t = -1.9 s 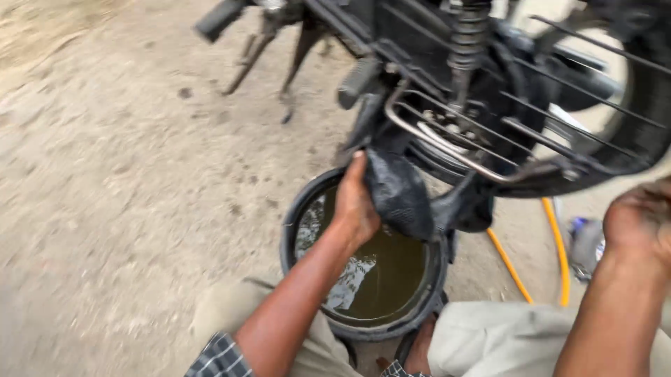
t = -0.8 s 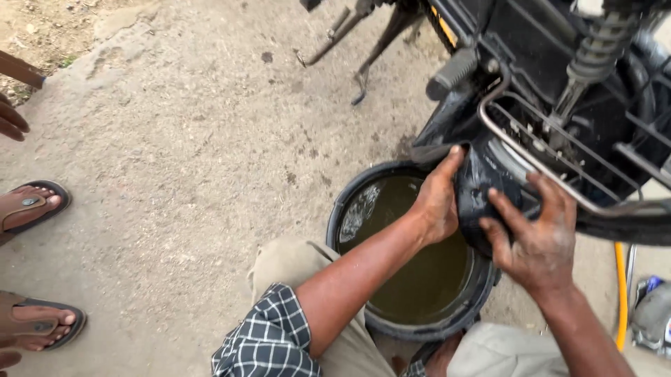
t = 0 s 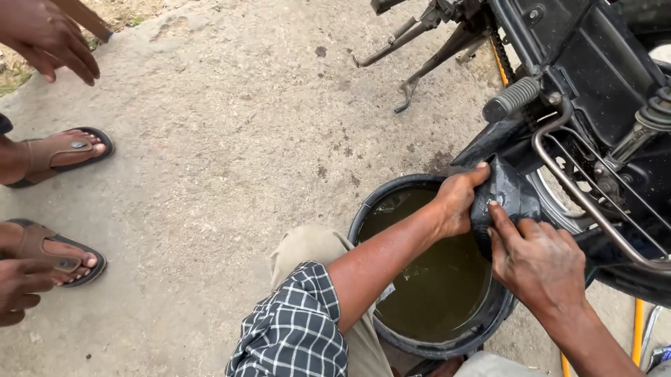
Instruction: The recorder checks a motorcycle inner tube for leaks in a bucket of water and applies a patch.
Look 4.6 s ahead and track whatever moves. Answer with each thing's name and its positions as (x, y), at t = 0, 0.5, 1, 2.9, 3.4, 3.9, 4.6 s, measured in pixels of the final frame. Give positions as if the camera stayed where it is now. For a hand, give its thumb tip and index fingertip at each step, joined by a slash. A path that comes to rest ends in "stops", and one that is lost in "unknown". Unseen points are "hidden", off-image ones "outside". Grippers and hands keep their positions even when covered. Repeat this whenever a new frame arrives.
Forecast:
black rubber inner tube: (505, 194) (502, 193) (500, 198) (476, 170) stops
round black water basin: (432, 266) (432, 266) (432, 266) (419, 262) (412, 252) (353, 234) (217, 196)
left hand: (486, 164)/(505, 178) (486, 165)/(506, 183) (481, 165)/(502, 183) (372, 238)/(358, 219) (354, 230)/(354, 222) (263, 203)/(256, 191) (118, 192)/(109, 190)
right hand: (493, 234)/(491, 207) (499, 228)/(498, 203) (498, 224)/(504, 197) unknown

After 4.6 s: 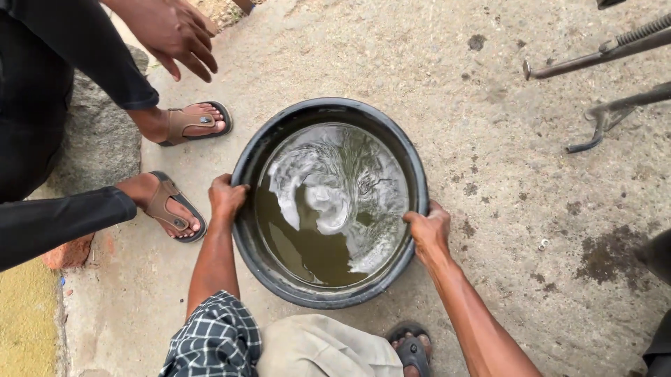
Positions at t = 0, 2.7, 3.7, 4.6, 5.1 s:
round black water basin: (329, 202) hidden outside stops
left hand: (246, 186)/(239, 181) (592, 333)/(594, 290) outside unknown

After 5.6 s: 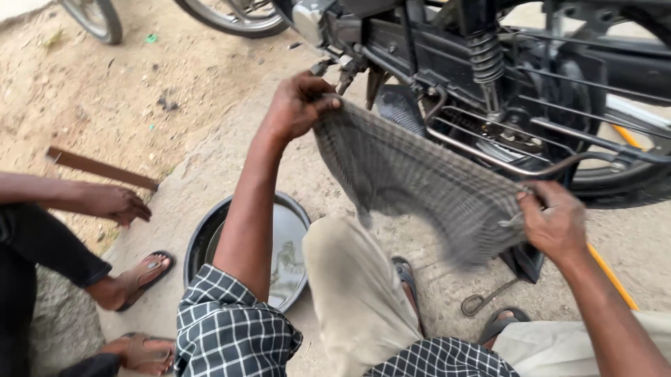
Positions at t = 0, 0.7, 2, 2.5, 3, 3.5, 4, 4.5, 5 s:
grey checked cloth: (425, 183) (372, 259) (372, 259) (363, 258) (373, 259) (383, 257) (374, 251) (381, 269) (384, 260)
left hand: (340, 109)/(332, 97) (345, 257)/(343, 235) (338, 268)/(335, 267) (352, 270)/(345, 236) (281, 254)/(323, 246) (331, 272)/(353, 282) (366, 259)/(357, 226) (339, 295)/(338, 296) (364, 272)/(364, 281)
right hand: (522, 194)/(522, 187) (429, 258)/(433, 226) (438, 241)/(440, 233) (377, 275)/(367, 241) (466, 233)/(424, 220) (450, 247)/(424, 252) (381, 271)/(374, 233) (440, 279)/(434, 256) (410, 249)/(407, 245)

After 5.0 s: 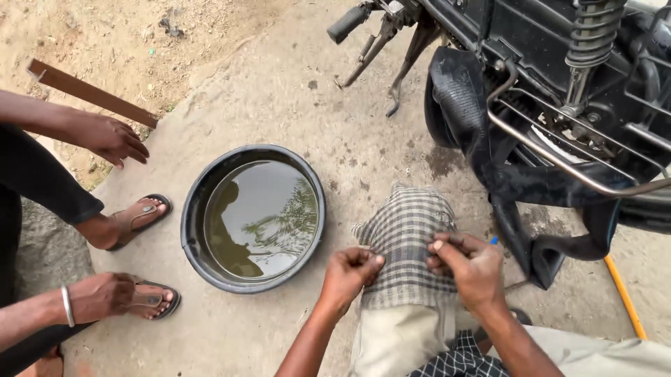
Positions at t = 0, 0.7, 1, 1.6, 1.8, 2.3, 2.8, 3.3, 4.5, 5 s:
black rubber inner tube: (459, 96) (424, 93) (427, 90) (432, 209) (467, 225) (488, 227) (469, 234) (455, 223) (446, 216) (451, 223)
grey checked cloth: (407, 249) (440, 277) stops
left hand: (382, 257)/(378, 265) (374, 94)/(387, 113) (414, 48)/(414, 79) (388, 207)/(393, 222) (414, 223)/(416, 237) (426, 175)/(424, 187) (442, 196)/(437, 189) (412, 211)/(408, 216) (435, 212)/(436, 228) (429, 207)/(434, 224)
right hand: (441, 243)/(436, 238) (457, 166)/(479, 146) (456, 150)/(464, 140) (546, 237)/(532, 219) (536, 257)/(528, 231) (524, 234)/(521, 218) (514, 236)/(514, 228) (493, 222)/(497, 207) (460, 190)/(468, 190) (453, 202)/(463, 194)

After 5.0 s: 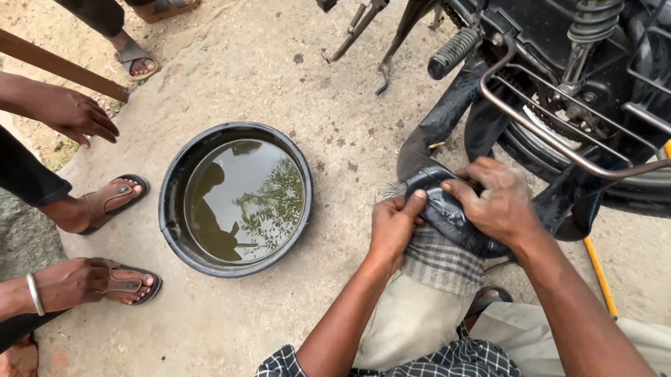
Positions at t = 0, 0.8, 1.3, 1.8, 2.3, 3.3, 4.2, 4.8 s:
black rubber inner tube: (445, 213) (440, 224) (441, 222) (444, 216) (442, 216) (459, 227) (454, 224) (437, 214)
grey checked cloth: (440, 262) (440, 262) (440, 262) (440, 262) (440, 262) (441, 276) (526, 303) (454, 255)
left hand: (421, 193)/(425, 210) (394, 187)/(399, 204) (389, 180)/(384, 200) (417, 176)/(408, 172) (418, 180)/(403, 190) (429, 262)/(424, 235) (447, 245)/(442, 232) (435, 205)/(430, 184)
right hand: (446, 189)/(457, 182) (462, 222)/(463, 197) (471, 219)/(476, 193) (483, 208)/(493, 188) (480, 211)/(478, 186) (483, 299)/(482, 278) (627, 323)/(621, 304) (453, 245)/(441, 223)

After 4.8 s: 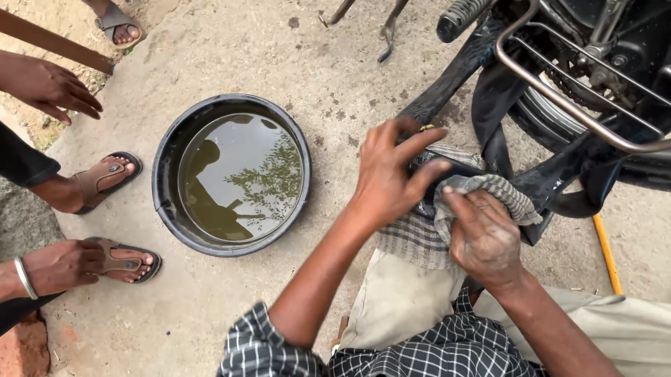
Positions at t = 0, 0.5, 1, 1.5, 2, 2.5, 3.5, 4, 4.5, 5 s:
black rubber inner tube: (446, 178) (467, 197) (456, 192) (441, 179) (459, 194) (477, 176) (434, 186) (440, 195) (449, 198) (457, 186)
grey checked cloth: (461, 215) (474, 242) (452, 231) (451, 209) (443, 239) (446, 204) (453, 218) (453, 220) (455, 242) (446, 226)
left hand: (443, 168)/(438, 145) (466, 163)/(452, 155) (461, 160)/(449, 153) (463, 163)/(454, 155) (467, 160)/(456, 152) (469, 165)/(459, 157) (472, 163)/(458, 156) stops
right hand: (463, 211)/(450, 187) (515, 250)/(503, 226) (471, 245)/(460, 224) (437, 222)/(435, 188) (492, 252)/(481, 234) (422, 229)/(432, 186) (462, 233)/(461, 198) (428, 234)/(480, 190) (479, 231)/(481, 200) (437, 253)/(438, 223)

